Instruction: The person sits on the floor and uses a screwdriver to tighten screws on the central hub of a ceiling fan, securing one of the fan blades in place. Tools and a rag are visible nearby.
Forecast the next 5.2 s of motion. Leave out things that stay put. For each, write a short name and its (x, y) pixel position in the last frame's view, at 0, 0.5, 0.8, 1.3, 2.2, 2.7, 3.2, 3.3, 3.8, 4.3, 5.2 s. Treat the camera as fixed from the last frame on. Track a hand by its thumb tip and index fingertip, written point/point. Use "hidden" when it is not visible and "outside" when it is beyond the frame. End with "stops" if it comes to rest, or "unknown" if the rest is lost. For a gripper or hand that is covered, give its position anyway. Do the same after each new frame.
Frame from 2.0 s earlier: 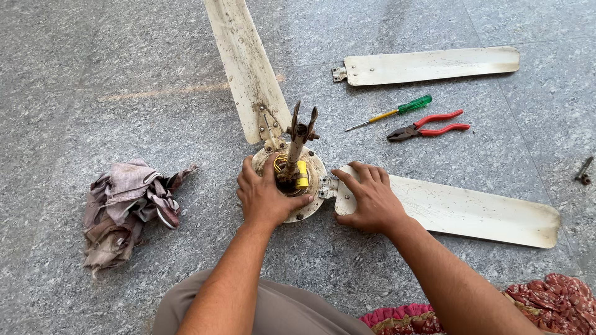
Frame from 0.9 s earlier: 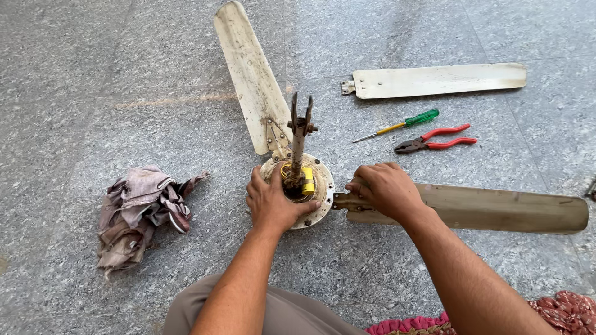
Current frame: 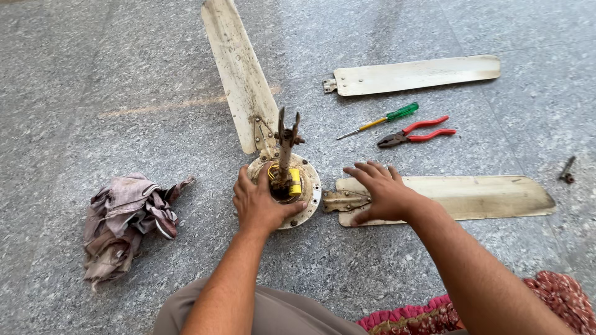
cream metal fan blade: (445, 198) (444, 199) (448, 202) (441, 194) (448, 211) (445, 213) (446, 213) (446, 215) stops
right hand: (353, 227)/(347, 170) (373, 233)/(357, 175) (371, 228)/(359, 172) (369, 216)/(355, 161) (369, 230)/(350, 189) (364, 233)/(347, 193) (363, 233)/(348, 192) (363, 234)/(349, 192) (362, 234)/(349, 193) (363, 233)/(348, 191) (347, 231)/(335, 189)

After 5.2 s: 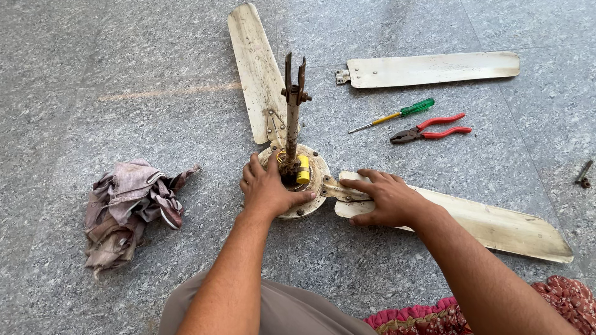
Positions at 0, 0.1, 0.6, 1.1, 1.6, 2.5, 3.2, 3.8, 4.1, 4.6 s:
cream metal fan blade: (453, 217) (452, 217) (452, 216) (447, 214) (442, 210) stops
left hand: (315, 199)/(271, 149) (315, 199)/(271, 150) (316, 197)/(267, 152) (317, 199)/(263, 155) (342, 194)/(314, 168) (493, 186)/(476, 147) outside outside outside outside
right hand: (352, 225)/(341, 183) (353, 226)/(342, 183) (354, 226)/(341, 180) (353, 226)/(341, 175) (350, 199)/(353, 162) (499, 185)/(514, 148) outside outside outside outside

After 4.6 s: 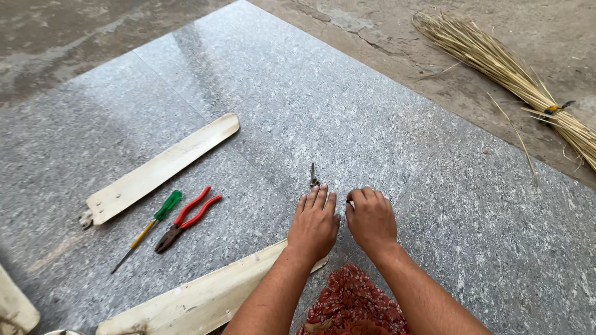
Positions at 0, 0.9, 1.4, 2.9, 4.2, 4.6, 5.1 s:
ceiling fan motor hub with downrod and one blade: (23, 318) (23, 318) (23, 318) (23, 318) outside outside outside
cream metal fan blade: (200, 300) (200, 300) (200, 300) (200, 300) (216, 309) (226, 301) (224, 300)
small dark screw: (348, 204) (229, 226) (65, 312) outside outside outside outside
left hand: (337, 217)/(331, 192) (243, 220)/(246, 210) (130, 271)/(135, 257) outside outside outside outside
right hand: (348, 205)/(352, 200) (258, 207)/(254, 204) (151, 254)/(145, 254) outside/(42, 333) outside outside outside

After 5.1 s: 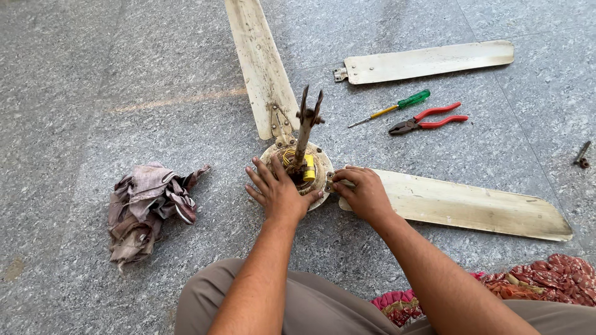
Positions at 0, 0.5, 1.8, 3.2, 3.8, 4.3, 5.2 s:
cream metal fan blade: (453, 203) (450, 203) (447, 210) stops
right hand: (333, 185)/(334, 180) (330, 187)/(330, 178) (330, 185)/(331, 181) (331, 184)/(332, 180) (329, 177)/(326, 171) (331, 177)/(326, 173) (325, 179)/(329, 177)

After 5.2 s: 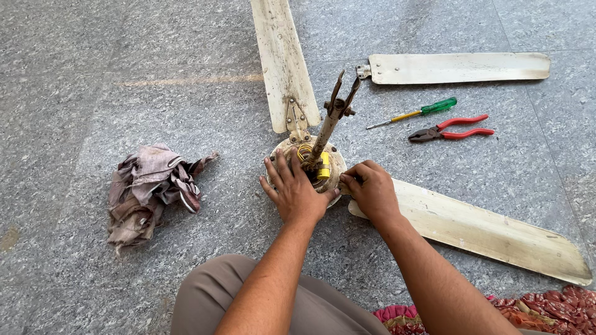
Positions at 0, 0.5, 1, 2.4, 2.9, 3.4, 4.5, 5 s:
right hand: (343, 178)/(348, 176) (347, 177)/(346, 172) (345, 177)/(347, 172) (348, 217)/(351, 176) (348, 215)/(351, 174) (346, 185)/(350, 167) (346, 179)/(345, 172) (342, 177)/(347, 173)

